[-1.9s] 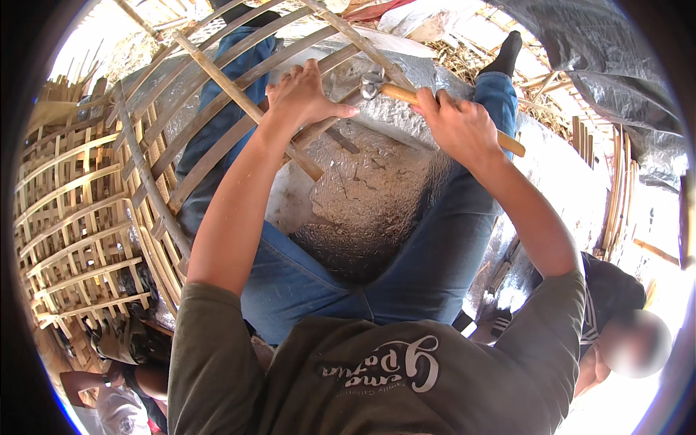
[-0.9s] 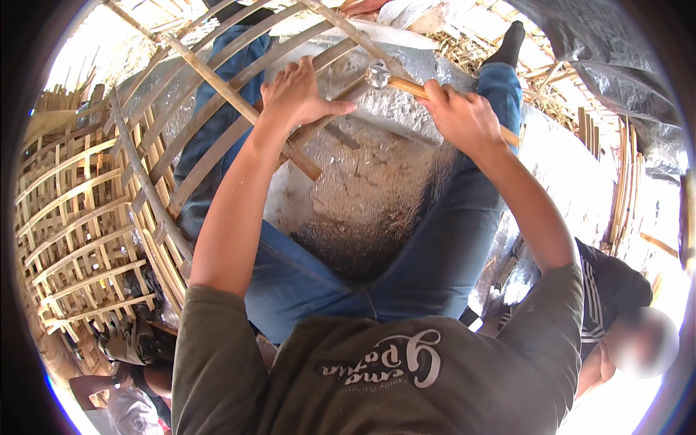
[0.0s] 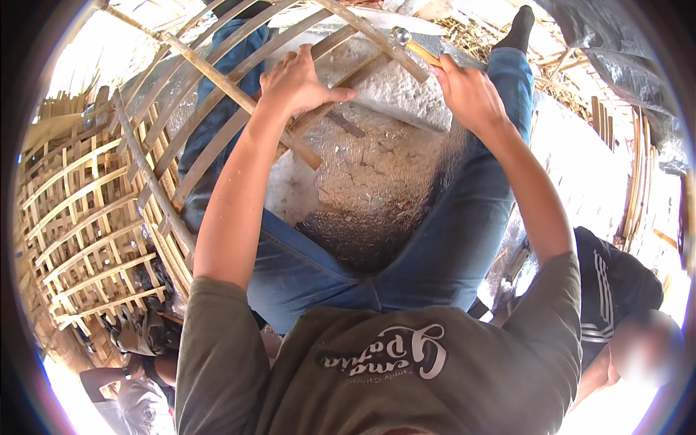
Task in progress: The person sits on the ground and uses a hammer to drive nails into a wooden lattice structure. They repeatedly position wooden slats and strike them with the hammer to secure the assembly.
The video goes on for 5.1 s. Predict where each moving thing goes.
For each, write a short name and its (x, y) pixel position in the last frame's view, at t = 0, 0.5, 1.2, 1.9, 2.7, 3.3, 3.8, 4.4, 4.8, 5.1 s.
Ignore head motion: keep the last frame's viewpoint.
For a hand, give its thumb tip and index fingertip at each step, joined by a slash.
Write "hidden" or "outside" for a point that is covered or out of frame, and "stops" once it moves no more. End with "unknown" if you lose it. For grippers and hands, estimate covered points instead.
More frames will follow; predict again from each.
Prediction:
hammer with wooden handle: (438, 64) (450, 65) (438, 57) (442, 59) (467, 64) (446, 62) (447, 66) (445, 63) (435, 77) (447, 74)
right hand: (436, 73)/(446, 71) (450, 72)/(458, 73) (437, 60)/(443, 67) (442, 54)/(447, 64) (451, 46)/(451, 59) (442, 54)/(449, 68) (441, 57)/(447, 69) (431, 61)/(440, 75) (430, 70)/(433, 76) (439, 67)/(444, 81)

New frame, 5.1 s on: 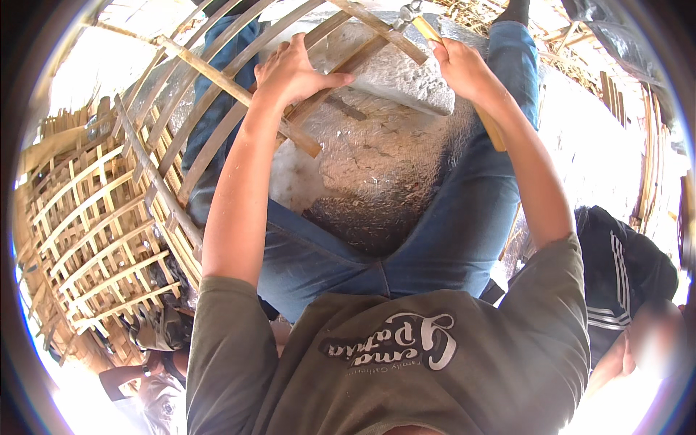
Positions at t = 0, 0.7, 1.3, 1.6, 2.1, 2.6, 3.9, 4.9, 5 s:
hammer with wooden handle: (443, 49) (456, 45) (472, 51) (491, 67) (491, 74) (491, 74) (492, 72) hidden hidden
curved bamboo lattice frame: (227, 84) (228, 87) (227, 87) (224, 84) (195, 69) (201, 90) (253, 130) (227, 118) (228, 121)
left hand: (350, 87)/(301, 41) (349, 88)/(298, 39) (348, 89)/(298, 39) (346, 87)/(297, 40) (327, 67)/(276, 21) (357, 95)/(298, 27) (377, 95)/(343, 73) (323, 51)/(295, 69) (321, 52)/(292, 71)
right hand: (434, 42)/(441, 56) (439, 34)/(445, 44) (465, 29)/(464, 49) (491, 52)/(479, 69) (497, 54)/(483, 68) stops

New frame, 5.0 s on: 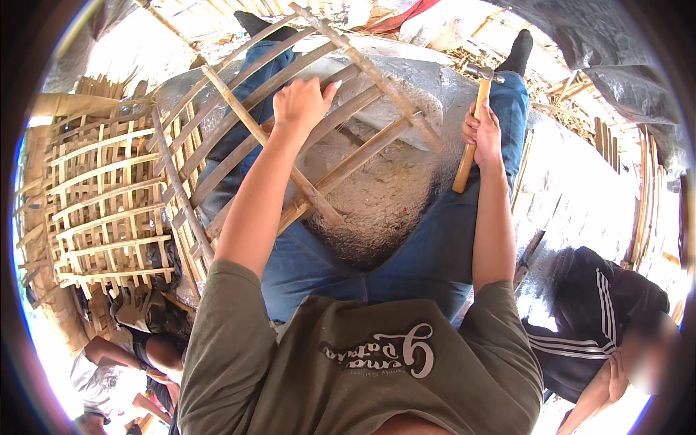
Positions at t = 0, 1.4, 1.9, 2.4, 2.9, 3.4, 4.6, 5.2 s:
hammer with wooden handle: hidden (437, 103) (421, 109) (428, 109) (416, 103) (417, 102) (424, 98) (434, 84)
curved bamboo lattice frame: (253, 126) (266, 125) (263, 125) (265, 127) (263, 129) (265, 133) (271, 137) (271, 136)
left hand: (338, 84)/(313, 96) (369, 104)/(336, 74) (370, 108)/(336, 76) (370, 107)/(338, 78) (368, 108)/(334, 78) (368, 109)/(334, 78) (370, 104)/(333, 75) (371, 103)/(333, 75)

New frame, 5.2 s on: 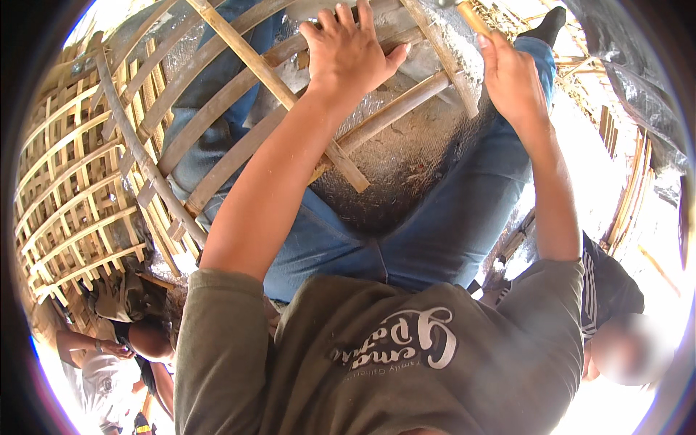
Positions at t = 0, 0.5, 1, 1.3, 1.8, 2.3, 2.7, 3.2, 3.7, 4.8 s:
hammer with wooden handle: (486, 39) (483, 36) (483, 36) (487, 33) (487, 34) (501, 52) (489, 57) (469, 55) (507, 73) (509, 92)
curved bamboo lattice frame: (263, 72) (261, 70) (258, 70) (258, 68) (254, 69) (257, 68) (254, 68) (250, 66) (243, 63) (242, 56)
left hand: (406, 42)/(357, 0) (404, 44)/(356, 1) (404, 42)/outside (405, 42)/outside (398, 40)/(353, 0) (406, 45)/(358, 2) (400, 42)/(355, 2) (398, 46)/(356, 1) (395, 49)/(350, 5) (397, 56)/(354, 4)
right hand: (479, 40)/(483, 45) (478, 37)/(482, 39) (479, 34)/(485, 39) (482, 30)/(483, 29) (478, 26)/(481, 31) (489, 30)/(490, 52) (482, 44)/(483, 64) (466, 57)/(471, 64) (504, 55)/(493, 73) (515, 79)/(497, 95)

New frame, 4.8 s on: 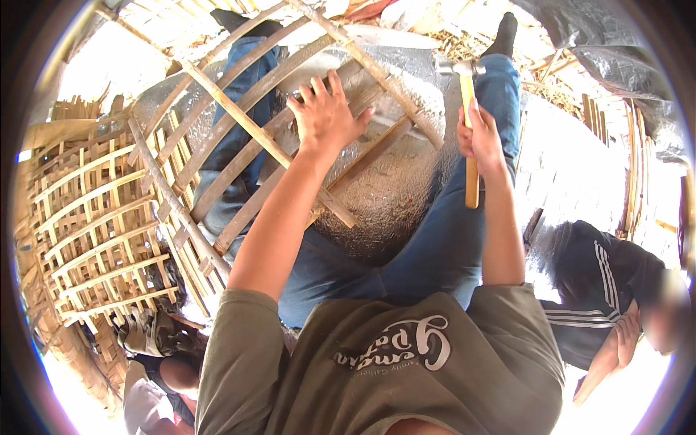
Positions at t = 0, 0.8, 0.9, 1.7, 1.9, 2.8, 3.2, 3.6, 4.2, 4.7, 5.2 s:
hammer with wooden handle: (470, 114) (491, 134) (493, 133) (452, 102) (430, 97) (421, 104) (432, 107) (439, 104) (444, 91) (446, 89) (460, 90)
curved bamboo lattice frame: (250, 126) (257, 128) (262, 133) (275, 132) (278, 130) (277, 141) (275, 141) stops
left hand: (370, 109)/(328, 71) (385, 122)/(353, 66) (386, 127)/(353, 72) (394, 135)/(354, 87) (392, 134)/(355, 89) (387, 134)/(353, 90) stops
right hand: (471, 101)/(461, 120) (503, 119)/(490, 128) (505, 119)/(490, 127) (446, 106)/(455, 112) (422, 104)/(436, 97) (416, 110)/(431, 108) (424, 111)/(437, 108) (436, 106)/(446, 106) (437, 92)/(444, 94) (439, 86)/(442, 91) (446, 81)/(446, 87)

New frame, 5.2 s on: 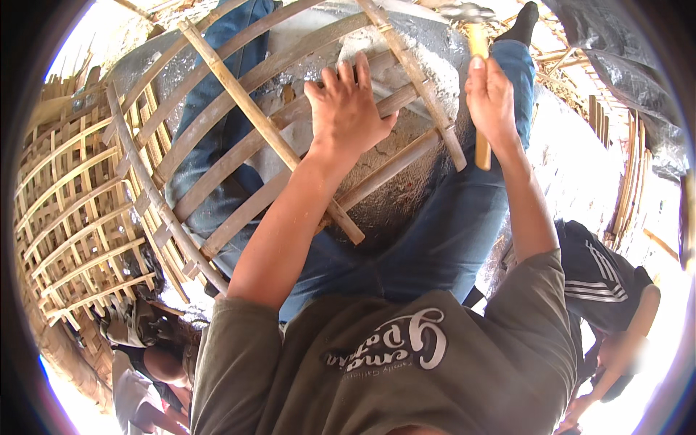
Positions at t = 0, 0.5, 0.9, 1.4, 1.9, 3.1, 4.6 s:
hammer with wooden handle: (480, 74) (487, 83) (465, 85) (461, 85) (459, 81) (457, 74) (474, 79)
right hand: (466, 61)/(464, 68) (481, 69)/(480, 88) (456, 75)/(464, 93) (451, 73)/(458, 92) (450, 71)/(458, 89) (447, 66)/(451, 76) (461, 65)/(458, 79)

